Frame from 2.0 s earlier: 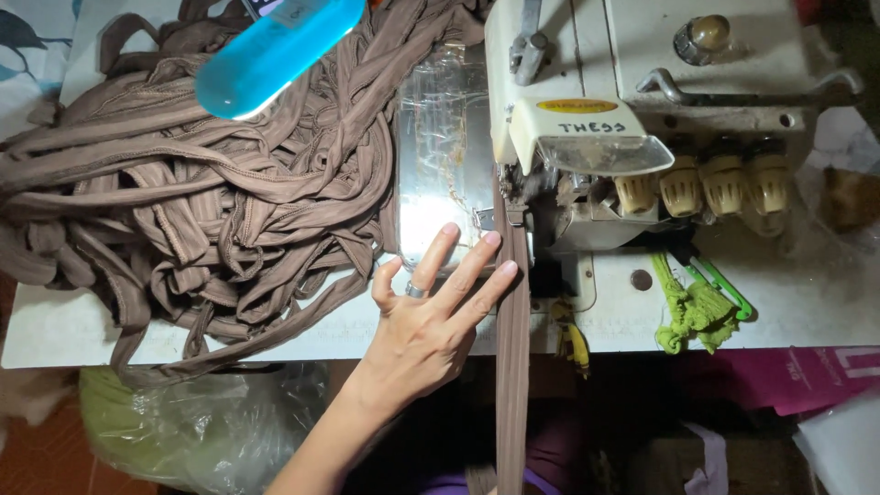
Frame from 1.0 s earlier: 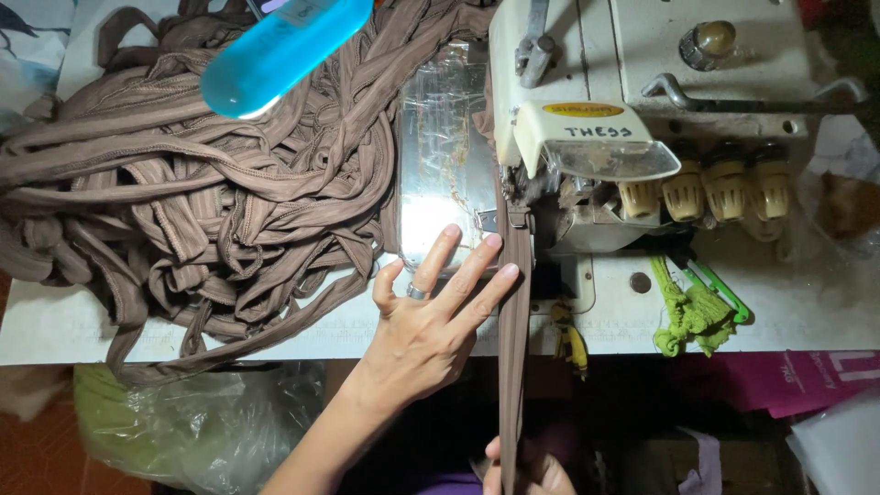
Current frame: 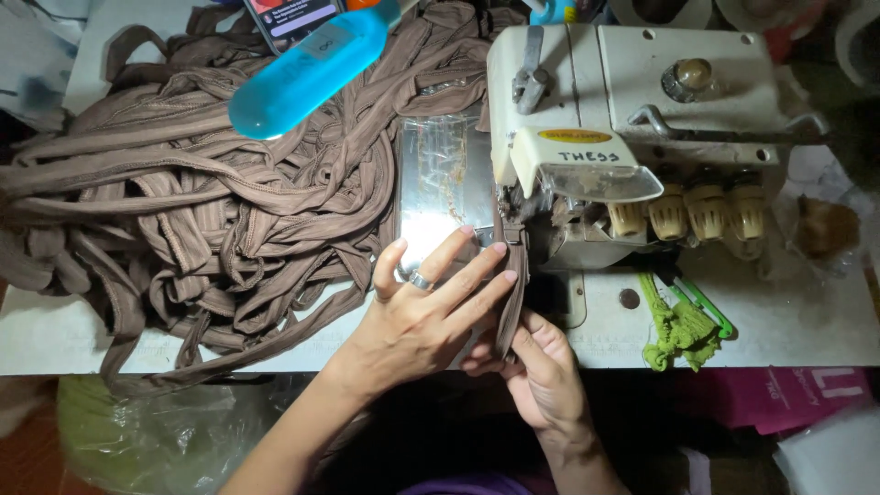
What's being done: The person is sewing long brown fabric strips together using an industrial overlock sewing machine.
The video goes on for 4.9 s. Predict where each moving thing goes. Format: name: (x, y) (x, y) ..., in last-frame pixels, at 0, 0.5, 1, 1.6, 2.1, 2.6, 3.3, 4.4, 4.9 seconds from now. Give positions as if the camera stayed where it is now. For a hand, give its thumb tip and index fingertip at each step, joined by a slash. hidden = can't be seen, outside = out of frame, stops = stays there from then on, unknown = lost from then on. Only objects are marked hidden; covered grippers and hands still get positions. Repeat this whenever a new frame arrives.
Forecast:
long brown fabric strip: (513, 282) (516, 254) (508, 270) (519, 242) (510, 201) (509, 199) (497, 181) (479, 161) (451, 181)
left hand: (495, 328)/(509, 274) (461, 293)/(506, 268) (472, 301)/(506, 285) (469, 299)/(492, 260) (457, 225)/(472, 193) (465, 237)/(490, 191) (463, 231)/(467, 205) (461, 230)/(445, 202) (372, 385)/(354, 402)
right hand: (508, 324)/(488, 319) (478, 422)/(456, 429) (523, 322)/(505, 319) (520, 350)/(505, 341) (518, 358)/(502, 349) (510, 360)/(495, 350) (497, 367)/(483, 356) (484, 379)/(470, 369) (464, 406)/(449, 400)

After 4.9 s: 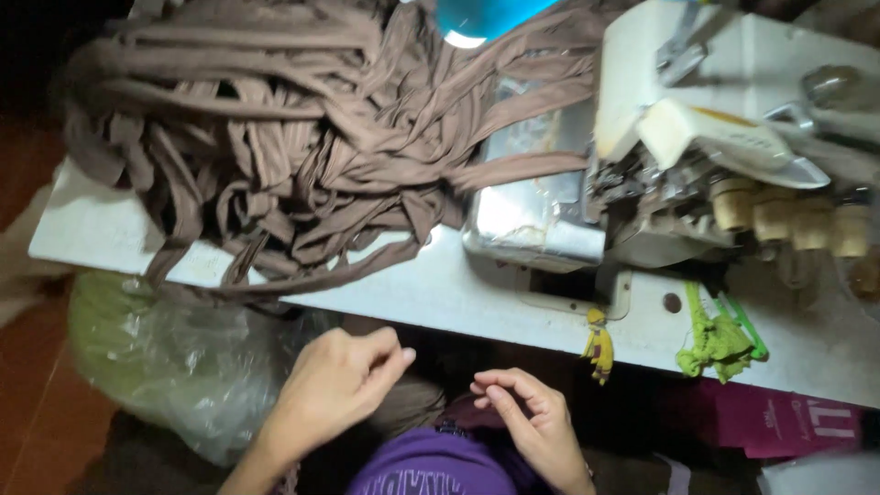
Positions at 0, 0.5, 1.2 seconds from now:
left hand: (402, 355)/(380, 368) (328, 408)/(321, 406) outside
right hand: (489, 391)/(474, 382) (467, 407)/(457, 394) outside

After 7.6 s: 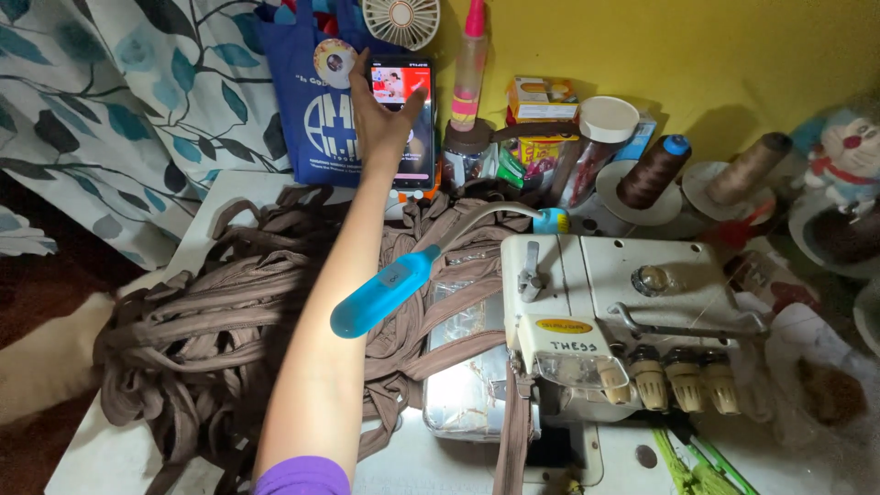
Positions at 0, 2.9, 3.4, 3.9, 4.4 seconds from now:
long brown fabric strip: hidden (526, 488) (530, 479) (538, 443) (544, 428)
left hand: (421, 89)/(366, 49) (486, 466)/(531, 425) (490, 480)/(536, 429) (487, 478)/(538, 431) (491, 472)/(530, 419)

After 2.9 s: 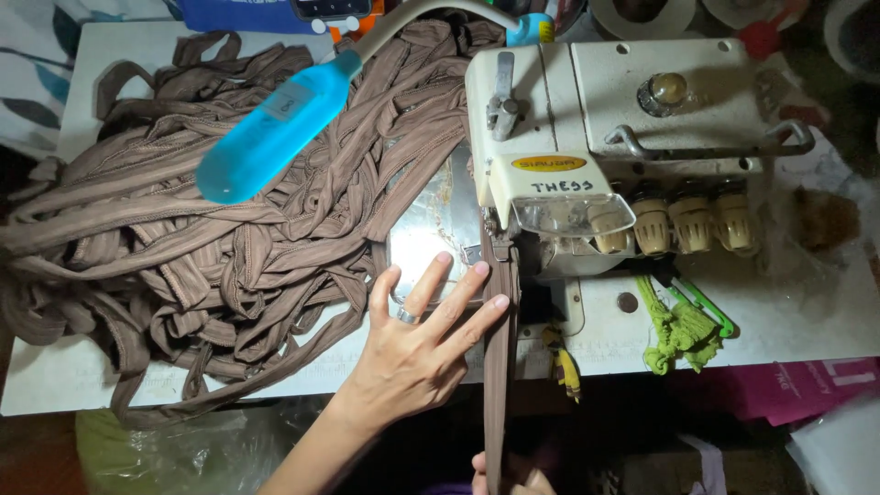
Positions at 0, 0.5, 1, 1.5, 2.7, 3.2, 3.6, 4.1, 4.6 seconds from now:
long brown fabric strip: (498, 364) (504, 351) (511, 315) (516, 302) (505, 302) (508, 308) (508, 306) (499, 265) (487, 245)
left hand: (456, 345)/(502, 299) (461, 358)/(508, 303) (457, 357)/(510, 305) (460, 351)/(500, 293) (451, 346)/(481, 290) (463, 351)/(502, 310) (475, 354)/(507, 314) (466, 328)/(507, 277) (460, 328)/(493, 295)

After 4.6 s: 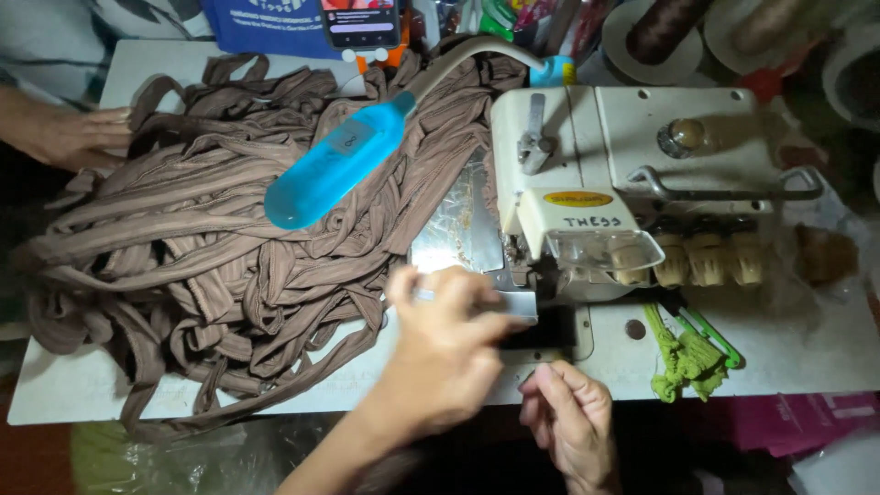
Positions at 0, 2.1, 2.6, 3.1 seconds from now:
long brown fabric strip: hidden (456, 477) (505, 481) outside
right hand: (543, 370)/(529, 409) (516, 492)/(528, 488) outside/(524, 452) outside

